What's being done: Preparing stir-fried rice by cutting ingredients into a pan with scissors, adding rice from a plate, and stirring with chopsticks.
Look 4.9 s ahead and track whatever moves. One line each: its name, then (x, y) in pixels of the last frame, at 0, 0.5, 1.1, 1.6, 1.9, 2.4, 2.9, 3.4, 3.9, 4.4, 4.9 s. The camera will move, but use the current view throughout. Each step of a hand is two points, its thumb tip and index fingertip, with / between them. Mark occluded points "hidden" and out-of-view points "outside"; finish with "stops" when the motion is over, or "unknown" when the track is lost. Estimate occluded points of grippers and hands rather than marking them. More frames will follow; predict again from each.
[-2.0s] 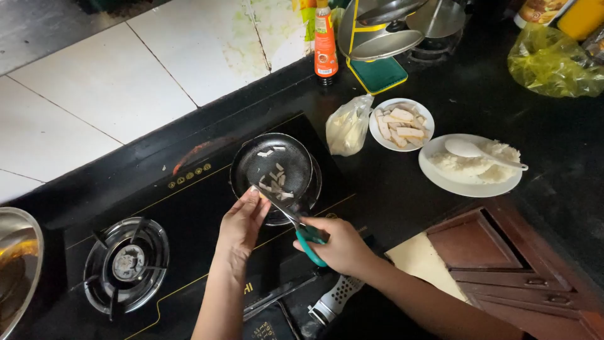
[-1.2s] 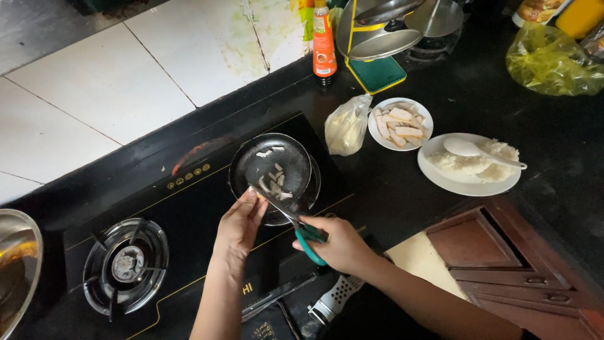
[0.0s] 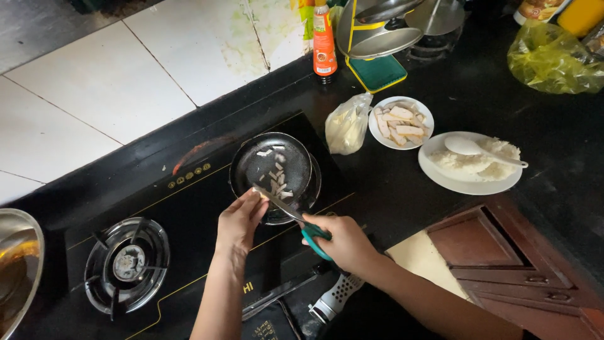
teal-handled kitchen scissors: (299, 220) (295, 219) (298, 220) (301, 213) (322, 203) (384, 224) (454, 196) (503, 168) (446, 170) (335, 218) (327, 204)
pale slice of pork roll: hidden hidden hidden hidden hidden hidden hidden (397, 127) (385, 129) (280, 219) (261, 200)
left hand: (259, 192)/(258, 190) (260, 192)/(258, 190) (261, 196)/(259, 191) (260, 189)/(255, 183) (256, 196)/(249, 179) (352, 205)/(355, 194) (397, 131)/(394, 126) (405, 132)/(397, 132) (372, 134)/(371, 141) (280, 215)/(285, 211) (269, 195)/(268, 194)
right hand: (311, 239)/(298, 212) (309, 240)/(301, 211) (312, 236)/(300, 209) (312, 236)/(310, 208) (337, 228)/(329, 201) (384, 239)/(381, 226) (467, 215)/(450, 197) (515, 184)/(502, 167) (455, 189)/(446, 168) (357, 235)/(340, 209) (348, 216)/(329, 197)

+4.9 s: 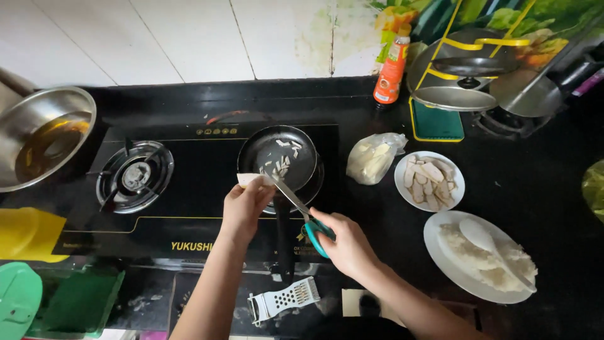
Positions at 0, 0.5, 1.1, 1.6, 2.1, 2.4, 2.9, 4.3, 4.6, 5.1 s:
right hand: (318, 235)/(311, 209) (305, 234)/(303, 211) (307, 239)/(303, 214) (305, 234)/(302, 211) (306, 234)/(303, 212) (305, 235)/(305, 212) (309, 237)/(302, 215) (310, 229)/(300, 210) (300, 230)/(296, 210) (305, 230)/(301, 212)

